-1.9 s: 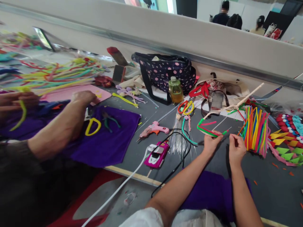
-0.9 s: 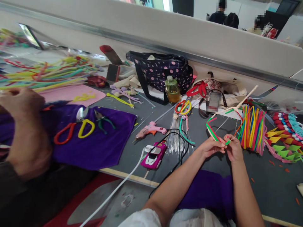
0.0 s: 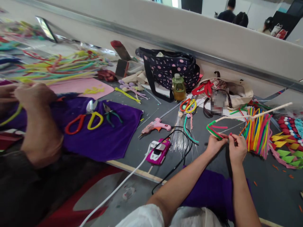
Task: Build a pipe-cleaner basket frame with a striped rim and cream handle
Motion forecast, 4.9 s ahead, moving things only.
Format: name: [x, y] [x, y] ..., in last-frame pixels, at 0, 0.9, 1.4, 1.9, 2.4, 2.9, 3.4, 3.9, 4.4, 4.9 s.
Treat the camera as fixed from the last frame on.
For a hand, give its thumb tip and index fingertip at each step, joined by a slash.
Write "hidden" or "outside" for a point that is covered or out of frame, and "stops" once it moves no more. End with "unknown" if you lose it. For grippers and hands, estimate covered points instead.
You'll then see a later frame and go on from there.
pipe-cleaner basket frame with striped rim and cream handle: [231, 123] [219, 118] [224, 120] [228, 121] [224, 118] [224, 119] [236, 133] [238, 130] [222, 117] [225, 119]

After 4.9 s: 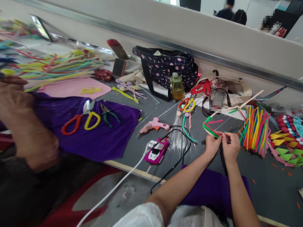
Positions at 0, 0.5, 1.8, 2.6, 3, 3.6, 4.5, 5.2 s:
pipe-cleaner basket frame with striped rim and cream handle: [223, 118] [220, 117] [220, 119] [221, 117] [230, 121] [222, 118] [230, 121] [227, 132]
left hand: [223, 136]/[224, 134] [225, 135]/[225, 134] [226, 138]/[225, 136] [225, 136]/[224, 134] [223, 137]/[226, 136] [227, 139]/[225, 137] [215, 126]/[216, 123] [204, 119]/[211, 119]
right hand: [224, 135]/[224, 135] [229, 134]/[228, 136] [227, 136]/[227, 135] [230, 134]/[228, 135] [227, 135]/[227, 136] [229, 135]/[227, 138] [243, 135]/[239, 135] [235, 137]/[233, 137]

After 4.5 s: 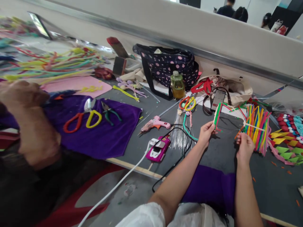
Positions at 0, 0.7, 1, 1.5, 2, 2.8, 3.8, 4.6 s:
pipe-cleaner basket frame with striped rim and cream handle: [231, 120] [228, 131] [230, 128] [228, 128] [201, 139] [203, 145] [205, 147] [207, 147]
left hand: [216, 125]/[217, 122] [205, 117]/[211, 118] [209, 120]/[210, 116] [214, 125]/[216, 121] [215, 124]/[212, 121] [221, 129]/[219, 126] stops
right hand: [243, 133]/[239, 134] [236, 135]/[234, 136] [236, 134]/[234, 132] [235, 132]/[233, 133] [207, 144]/[204, 146] [218, 139]/[217, 134] [226, 134]/[227, 137] [222, 135]/[222, 133]

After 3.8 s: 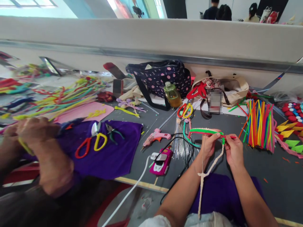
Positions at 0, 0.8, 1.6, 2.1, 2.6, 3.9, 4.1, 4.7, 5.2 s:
right hand: [226, 136]/[228, 138] [223, 137]/[222, 135] [222, 138]/[224, 134] [222, 139]/[220, 138] [228, 135]/[228, 137] [222, 137]/[222, 138] [223, 138]/[223, 138] [219, 140]/[220, 133] [220, 140]/[217, 137]

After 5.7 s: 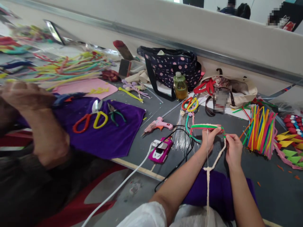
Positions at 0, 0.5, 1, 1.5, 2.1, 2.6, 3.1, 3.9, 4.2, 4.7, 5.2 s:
right hand: [227, 135]/[228, 137] [227, 135]/[229, 134] [222, 137]/[223, 136] [223, 136]/[222, 139] [219, 137]/[222, 133] [224, 138]/[223, 138] [223, 135]/[222, 138] [221, 136]/[221, 137] [221, 137]/[222, 139] [222, 136]/[221, 138] [223, 136]/[223, 142]

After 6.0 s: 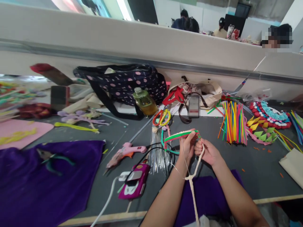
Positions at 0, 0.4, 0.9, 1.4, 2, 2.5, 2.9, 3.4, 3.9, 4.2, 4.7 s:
pipe-cleaner basket frame with striped rim and cream handle: [187, 156] [188, 156] [190, 157] [186, 157] [185, 157] [200, 136] [205, 130] [210, 128] stops
left hand: [195, 132]/[193, 129] [193, 132]/[191, 129] [195, 132]/[194, 131] [194, 133]/[193, 130] [194, 132]/[193, 130] [192, 131]/[201, 133] [208, 143]/[206, 139] [208, 144]/[209, 143] [208, 145]/[209, 145] stops
right hand: [200, 139]/[201, 146] [203, 138]/[200, 141] [200, 142]/[200, 144] [200, 142]/[199, 144] [199, 142]/[200, 145] [214, 131]/[214, 132] [219, 122]/[218, 124] [223, 115]/[222, 116] [220, 114]/[220, 117] [220, 114]/[220, 117] [212, 115]/[213, 114]

